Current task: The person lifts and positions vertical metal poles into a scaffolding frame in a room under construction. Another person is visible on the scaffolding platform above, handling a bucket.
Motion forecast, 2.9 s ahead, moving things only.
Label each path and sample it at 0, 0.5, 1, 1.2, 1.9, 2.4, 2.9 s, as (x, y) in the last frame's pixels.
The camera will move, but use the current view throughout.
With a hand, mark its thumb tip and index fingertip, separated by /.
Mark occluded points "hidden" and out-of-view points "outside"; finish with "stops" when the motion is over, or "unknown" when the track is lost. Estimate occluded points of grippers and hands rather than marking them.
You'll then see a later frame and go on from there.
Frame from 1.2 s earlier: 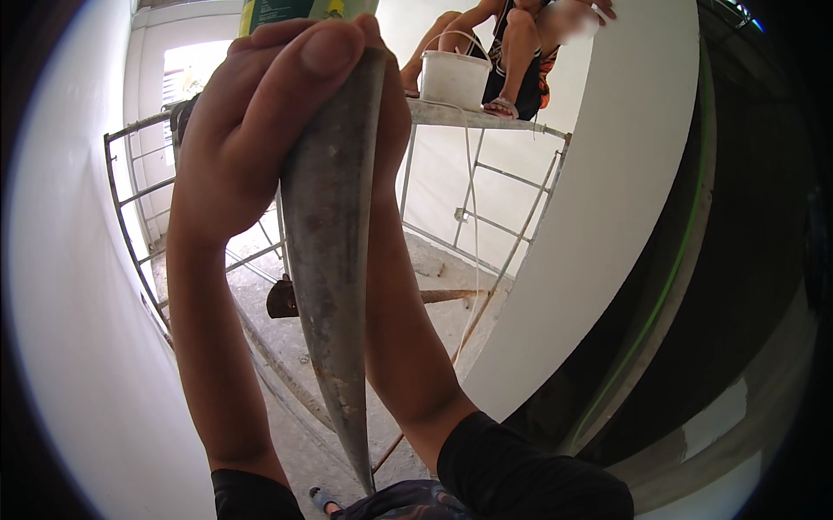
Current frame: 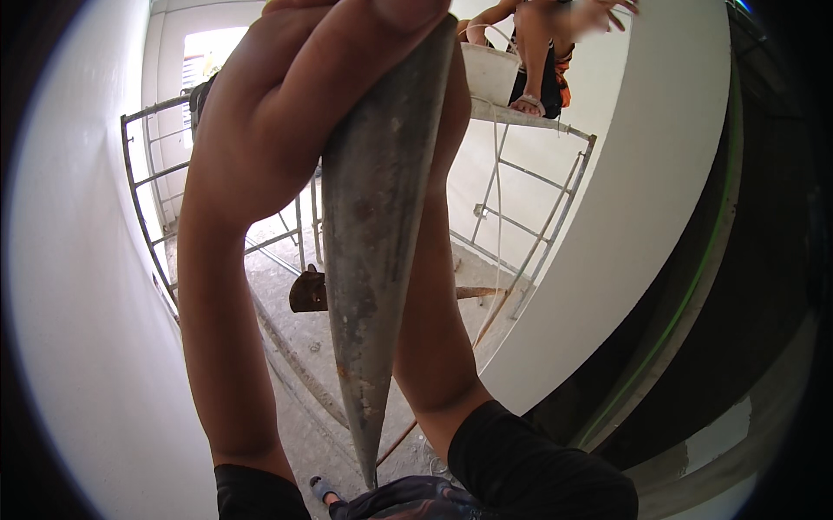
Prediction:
grey metal scaffolding pole: (374, 253) (379, 247) (374, 245) (375, 247) (354, 275) (366, 366) (364, 429)
left hand: outside/(408, 16) (354, 1)/(384, 20) outside/(403, 21) outside/(393, 33) outside outside outside
right hand: (488, 0)/outside (498, 29)/(390, 2) (498, 30)/outside (455, 3)/outside (423, 4)/(293, 23) (420, 32)/(329, 61) (660, 36)/(646, 79)

